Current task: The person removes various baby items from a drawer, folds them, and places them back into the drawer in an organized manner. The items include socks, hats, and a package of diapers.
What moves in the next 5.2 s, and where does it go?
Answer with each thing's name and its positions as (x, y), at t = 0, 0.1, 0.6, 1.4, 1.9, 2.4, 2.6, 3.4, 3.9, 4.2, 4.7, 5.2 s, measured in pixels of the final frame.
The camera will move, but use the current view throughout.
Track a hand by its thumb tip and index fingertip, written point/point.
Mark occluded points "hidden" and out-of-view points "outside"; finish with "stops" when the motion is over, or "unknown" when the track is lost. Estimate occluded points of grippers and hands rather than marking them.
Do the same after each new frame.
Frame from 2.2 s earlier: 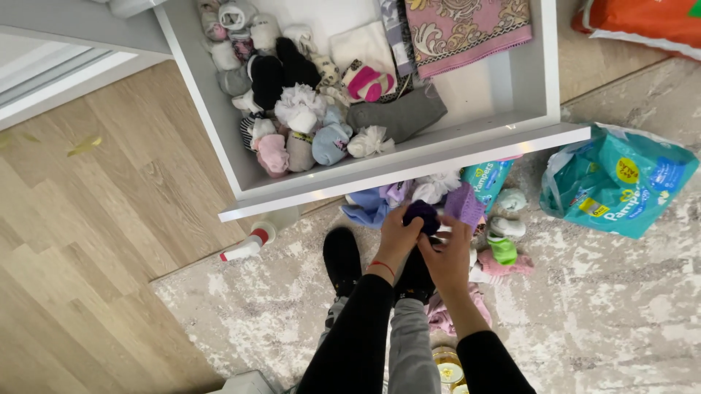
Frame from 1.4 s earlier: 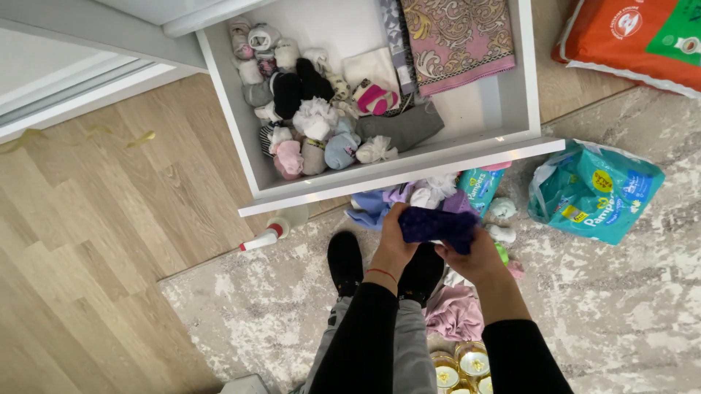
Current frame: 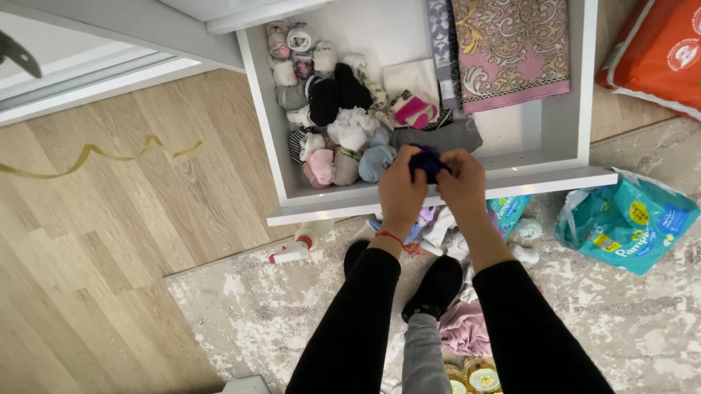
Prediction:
dark purple sock bundle: (428, 163) (417, 152) (390, 116) stops
white frilly socks: (467, 213) (467, 213) (467, 213) (467, 213) (467, 213) (467, 213) (473, 213) (523, 232) (456, 118) (423, 126) (434, 131) (434, 131)
left hand: (417, 169)/(421, 154) (404, 159)/(408, 144) (398, 145)/(394, 140) (488, 198)/(489, 196) (447, 255)/(441, 255) (443, 225)/(442, 219) (448, 217)/(436, 212) (510, 223)/(504, 222) (442, 153)/(460, 120) (429, 164)/(426, 140) (485, 193)/(486, 187) (494, 230)/(496, 217)
right hand: (445, 174)/(442, 162) (429, 164)/(426, 151) (399, 143)/(387, 133) (503, 193)/(486, 179) (479, 242)/(475, 231) (477, 207)/(469, 203) (485, 231)/(478, 223) (514, 242)/(531, 229) (451, 144)/(456, 125) (432, 153)/(426, 137) (508, 171)/(496, 160) (509, 220)/(511, 211)

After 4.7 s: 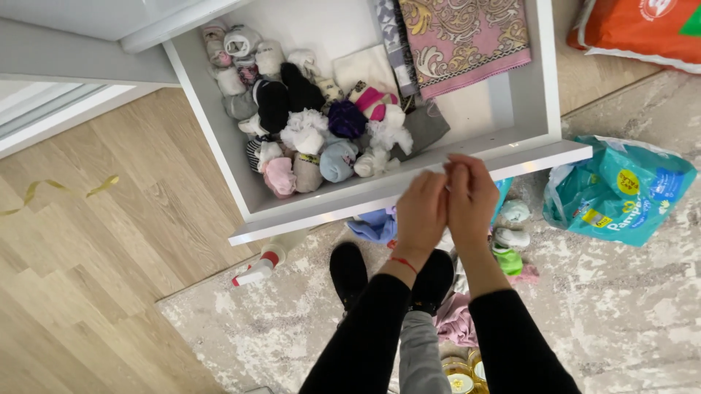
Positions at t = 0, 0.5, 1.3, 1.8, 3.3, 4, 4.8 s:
teal Pampers wipes pack: (502, 195) (502, 195) (481, 206) (500, 240) (448, 105) (448, 122) (448, 122)
left hand: (445, 191)/(446, 185) (472, 222)/(474, 207) (475, 212)/(467, 201) (504, 236)/(486, 211) (408, 106)/(393, 94) (485, 212)/(474, 225) (409, 249)/(402, 240)
right hand: (463, 168)/(449, 157) (489, 208)/(492, 198) (456, 209)/(471, 206) (484, 235)/(495, 237) (437, 151)/(447, 140) (528, 185)/(518, 177) (406, 245)/(411, 231)

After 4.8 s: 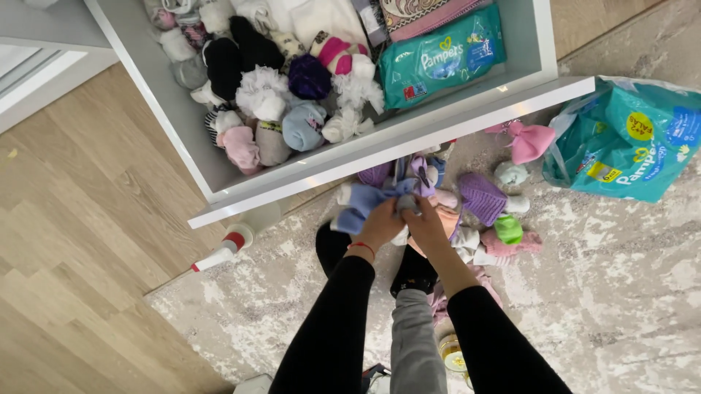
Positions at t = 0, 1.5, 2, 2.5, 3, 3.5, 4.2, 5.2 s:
beige-pink knit socks: hidden (450, 200) (387, 167) (365, 84) (349, 80) (303, 93) (322, 93) (322, 93)
blue baby hat with animal face: (369, 205) (358, 205) (358, 205) (358, 205) (358, 205) (358, 205) (401, 187) (481, 194)
left hand: (408, 214)/(401, 206) (456, 213)/(444, 190) (391, 163)/(397, 144) (364, 149)/(360, 157) (380, 198)/(369, 221) (355, 150)/(350, 119) (418, 212)/(416, 197) (469, 149)/(440, 142)
right hand: (404, 211)/(410, 195) (458, 213)/(451, 200) (415, 196)/(421, 161) (393, 95)/(405, 71) (380, 110)/(393, 87) (365, 127)/(355, 115) (425, 183)/(429, 187) (512, 172)/(507, 172)

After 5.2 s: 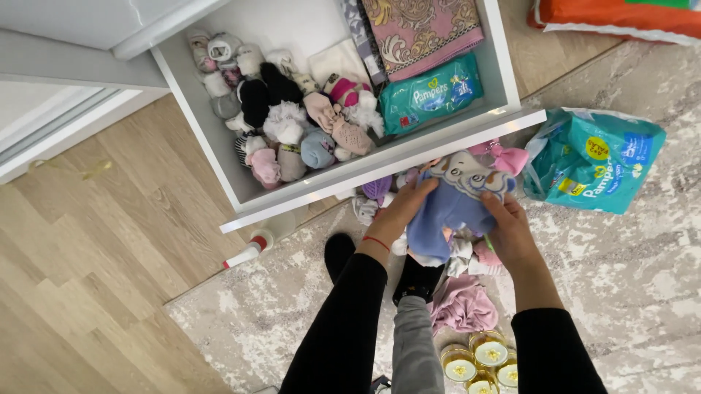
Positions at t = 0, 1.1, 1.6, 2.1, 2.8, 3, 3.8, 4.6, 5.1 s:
blue baby hat with animal face: (453, 202) (413, 114) (350, 101) (337, 90) (308, 49) stops
left hand: (447, 172)/(428, 168) (436, 123)/(432, 119) (348, 89)/(338, 94) (335, 72)/(323, 76) (410, 107)/(414, 86) (405, 148)/(413, 135) (433, 249)/(428, 255) (379, 215)/(370, 212) (386, 193)/(371, 197)
right hand: (481, 188)/(478, 189) (413, 125)/(424, 102) (388, 123)/(395, 99) (364, 118)/(373, 107) (426, 94)/(419, 94) (459, 142)/(444, 146) (469, 207)/(454, 209) (407, 210)/(404, 210) (451, 230)/(456, 227)

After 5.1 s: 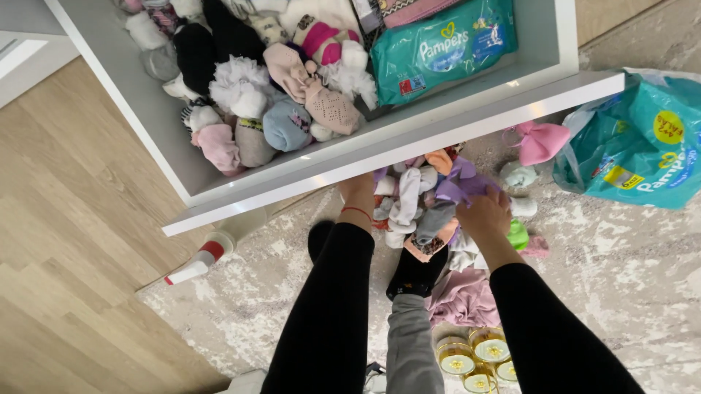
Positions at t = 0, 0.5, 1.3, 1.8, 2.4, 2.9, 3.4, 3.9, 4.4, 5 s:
purple knitted bootie: (482, 190) (453, 221) (470, 91) (453, 70) (371, 13) (362, 41) (352, 19) (332, 10) (339, 30) (339, 30)
purple knitted bootie: (379, 174) (399, 179) (395, 96) (335, 53) (317, 63) (318, 65) (323, 36) (311, 16) (318, 26) (318, 26)
left hand: (386, 164)/(368, 167) (401, 195)/(393, 176) (380, 102)/(397, 64) (338, 62)/(325, 61) (306, 48)/(328, 38) (312, 54)/(320, 61) (335, 30)/(344, 34) (324, 43)/(302, 28) (422, 152)/(432, 160) (408, 218)/(406, 203)
right hand: (460, 206)/(466, 201) (453, 217)/(464, 204) (484, 112)/(526, 38) (463, 84)/(468, 50) (393, 45)/outside (354, 55)/(373, 37) (350, 92)/(326, 18) (348, 72)/(329, 25) (458, 139)/(424, 138) (413, 205)/(411, 189)

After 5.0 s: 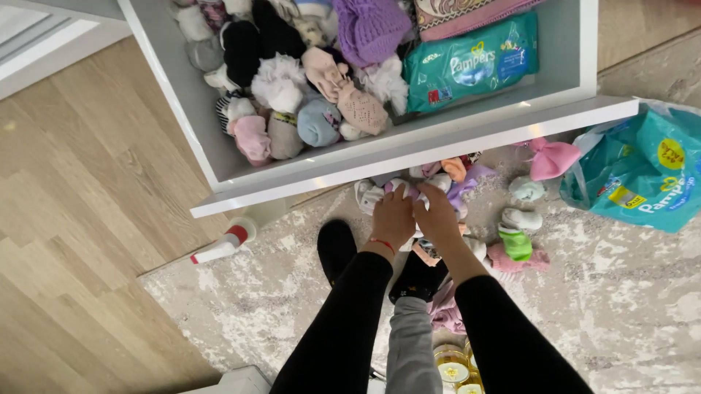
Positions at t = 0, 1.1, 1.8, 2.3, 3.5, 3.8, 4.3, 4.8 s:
pink and white rolled socks: (407, 190) (440, 197) (469, 172) (336, 53) (307, 48) stops
grey rolled socks: (384, 178) (384, 178) hidden hidden hidden hidden hidden (407, 190)
left hand: (412, 216)/(410, 201) (417, 205)/(418, 208) (458, 182)/(451, 154) (335, 55)/(342, 61) (440, 195)/(450, 178) (405, 228)/(404, 229) (392, 194)/(379, 188) (410, 202)/(396, 199)
right hand: (419, 202)/(417, 187) (448, 204)/(459, 195) (494, 162)/(482, 147) (360, 61)/(354, 48) (472, 196)/(456, 190) (441, 232)/(439, 229) (410, 209)/(408, 199) (409, 192)/(423, 190)

